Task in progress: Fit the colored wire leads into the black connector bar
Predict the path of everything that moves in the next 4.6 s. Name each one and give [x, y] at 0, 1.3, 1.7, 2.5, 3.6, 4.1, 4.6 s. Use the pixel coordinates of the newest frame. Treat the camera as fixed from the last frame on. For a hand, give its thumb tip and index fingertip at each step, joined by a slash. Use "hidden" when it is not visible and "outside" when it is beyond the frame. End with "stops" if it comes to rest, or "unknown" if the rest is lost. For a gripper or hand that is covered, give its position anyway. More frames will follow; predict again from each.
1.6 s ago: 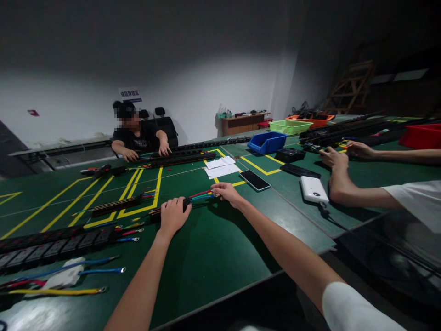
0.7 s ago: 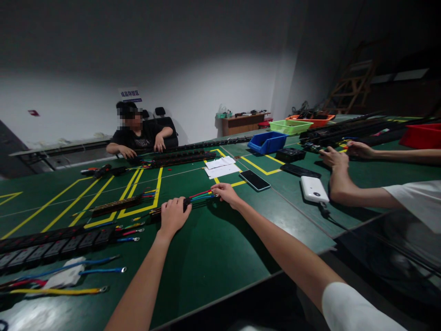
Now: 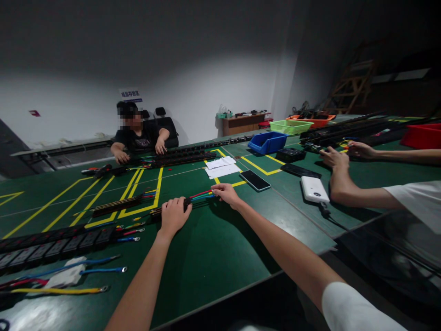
right hand: [213, 192]/[210, 188] [214, 188]/[211, 188] [213, 191]/[210, 188] [211, 190]/[211, 188] [212, 191]/[211, 188] [211, 190]/[219, 199] [210, 191]/[218, 197]

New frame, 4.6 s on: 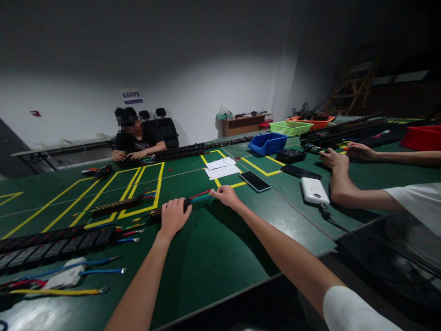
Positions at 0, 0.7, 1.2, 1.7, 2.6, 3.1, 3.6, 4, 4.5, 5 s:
left hand: [190, 205]/[186, 202] [191, 205]/[187, 202] [191, 205]/[188, 199] [190, 205]/[194, 203] stops
right hand: [210, 192]/[218, 198] [207, 196]/[216, 202] [208, 193]/[217, 200] [208, 192]/[217, 200] [208, 194]/[216, 200] [209, 194]/[216, 200] [217, 184]/[218, 193] [211, 192]/[214, 199] stops

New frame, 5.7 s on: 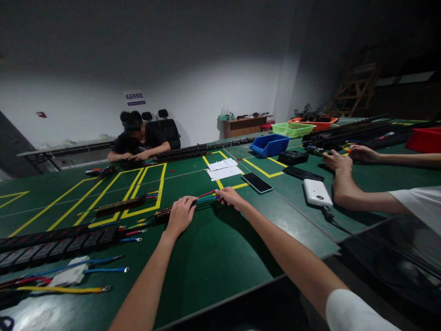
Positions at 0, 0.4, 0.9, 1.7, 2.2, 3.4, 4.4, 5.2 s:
right hand: [216, 191]/[215, 197] [216, 191]/[215, 197] [216, 191]/[215, 197] [216, 191]/[215, 197] [219, 191]/[218, 191] [212, 196]/[205, 196] [211, 196]/[207, 196] [211, 197]/[209, 198]

